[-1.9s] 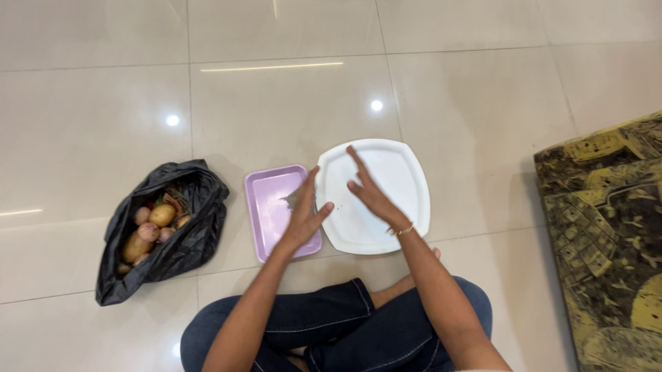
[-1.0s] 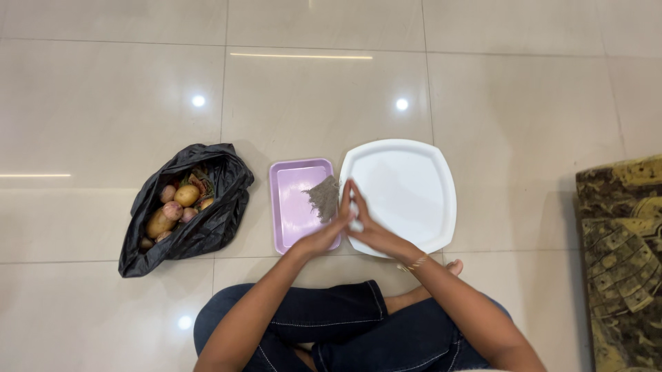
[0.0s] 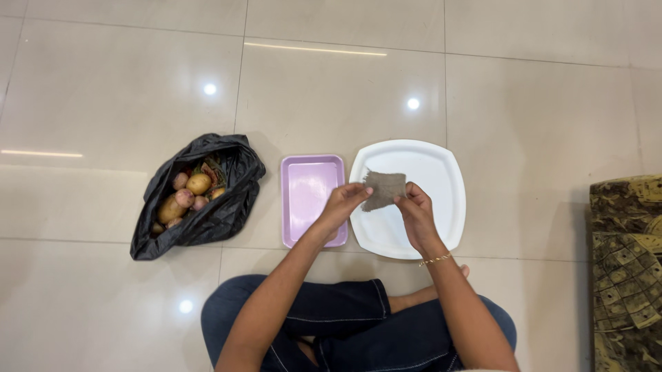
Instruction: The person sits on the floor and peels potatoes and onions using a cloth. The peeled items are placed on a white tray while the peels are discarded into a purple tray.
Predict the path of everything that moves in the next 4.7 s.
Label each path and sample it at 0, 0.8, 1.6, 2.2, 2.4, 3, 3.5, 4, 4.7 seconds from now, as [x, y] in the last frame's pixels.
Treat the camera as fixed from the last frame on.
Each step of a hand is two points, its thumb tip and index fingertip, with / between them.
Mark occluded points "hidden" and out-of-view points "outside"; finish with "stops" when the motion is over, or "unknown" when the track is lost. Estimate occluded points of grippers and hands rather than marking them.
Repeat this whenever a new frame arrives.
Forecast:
grey cloth scrap: [384, 189] [371, 181] [380, 176] [376, 183] [372, 191] [372, 187] [356, 182] [361, 194] [372, 191]
left hand: [369, 191]/[368, 192] [361, 190]/[360, 169] [363, 189]/[359, 166] [360, 187]/[360, 178] [366, 189]/[362, 180] [357, 185]/[366, 185] [354, 181]/[352, 171] [336, 180]/[333, 169] [199, 182]/[184, 170]
right hand: [393, 196]/[400, 197] [386, 186]/[388, 176] [385, 196]/[386, 173] [379, 192]/[384, 188] [384, 185]/[386, 183] [384, 193]/[385, 187] [380, 199]/[382, 179] [370, 198]/[366, 179] [382, 184]/[383, 170]

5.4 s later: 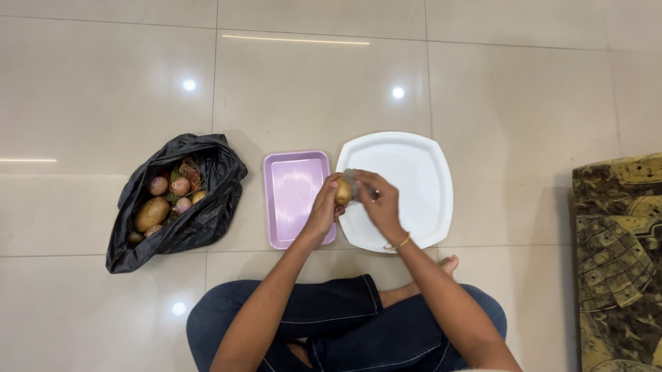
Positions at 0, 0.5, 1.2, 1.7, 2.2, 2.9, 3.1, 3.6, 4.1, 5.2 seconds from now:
purple rectangular tray: [299, 199] [299, 199] [299, 199] [299, 199] [299, 199] [299, 199] [299, 199] [299, 199] [299, 199] [293, 221]
left hand: [332, 182]/[345, 176] [332, 181]/[345, 177] [332, 177]/[349, 180] [333, 175]/[345, 171] [334, 174]/[347, 175] [324, 178]/[340, 182] [331, 176]/[346, 179] [330, 176]/[349, 192] [334, 180]/[348, 193] [321, 173]/[337, 178]
right hand: [356, 188]/[350, 177] [362, 199]/[347, 185] [361, 198]/[353, 184] [360, 194]/[348, 180] [364, 196]/[348, 184] [360, 199]/[348, 182] [361, 196]/[348, 179] [359, 201]/[346, 189] [362, 204]/[349, 189] [354, 193]/[342, 177]

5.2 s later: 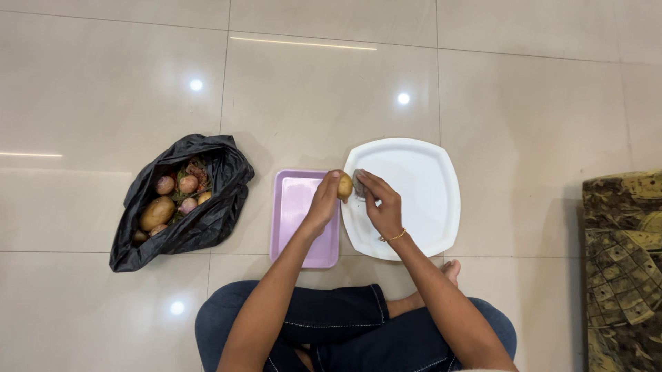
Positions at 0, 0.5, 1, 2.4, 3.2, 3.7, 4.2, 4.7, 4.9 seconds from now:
grey cloth scrap: [359, 183] [367, 197] [366, 197] [352, 190] [358, 185] [360, 184] [350, 188] [362, 185] [358, 185]
right hand: [366, 193]/[356, 176] [376, 202]/[363, 192] [369, 203]/[361, 190] [371, 199]/[357, 185] stops

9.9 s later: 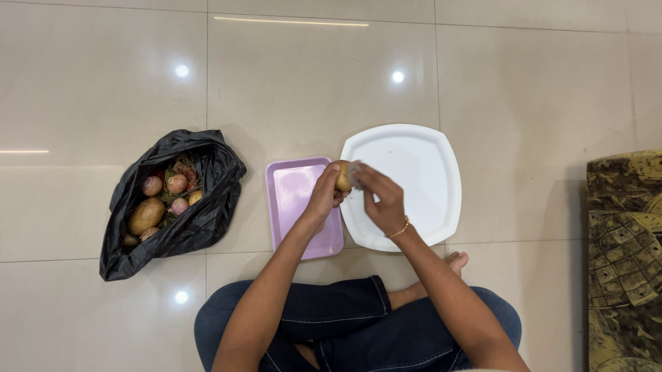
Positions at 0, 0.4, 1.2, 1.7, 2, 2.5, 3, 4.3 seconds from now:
left hand: [335, 164]/[351, 166] [335, 165]/[350, 169] [333, 163]/[350, 169] [332, 163]/[351, 179] [339, 165]/[349, 182] [333, 164]/[353, 179] [332, 162]/[351, 176] [331, 164]/[348, 181]

